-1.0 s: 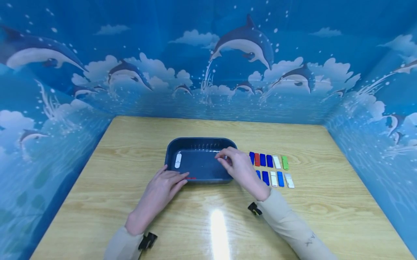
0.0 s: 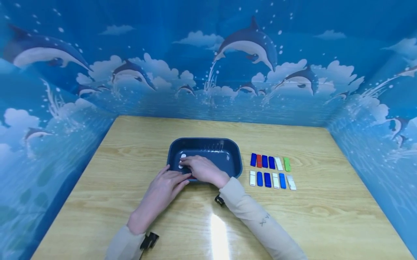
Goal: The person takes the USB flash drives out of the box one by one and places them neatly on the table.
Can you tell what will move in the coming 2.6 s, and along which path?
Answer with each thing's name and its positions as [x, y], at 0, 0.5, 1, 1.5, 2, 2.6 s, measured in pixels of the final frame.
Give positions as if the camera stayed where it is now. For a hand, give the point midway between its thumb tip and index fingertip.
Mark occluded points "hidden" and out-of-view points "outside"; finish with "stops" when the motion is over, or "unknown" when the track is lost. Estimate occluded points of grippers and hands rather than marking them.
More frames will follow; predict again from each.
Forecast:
white USB flash drive: [182, 160] [196, 166] [202, 168] [213, 158] [254, 158] [255, 197]
right hand: [185, 166] [196, 166] [199, 168] [207, 154] [251, 154] [251, 194]

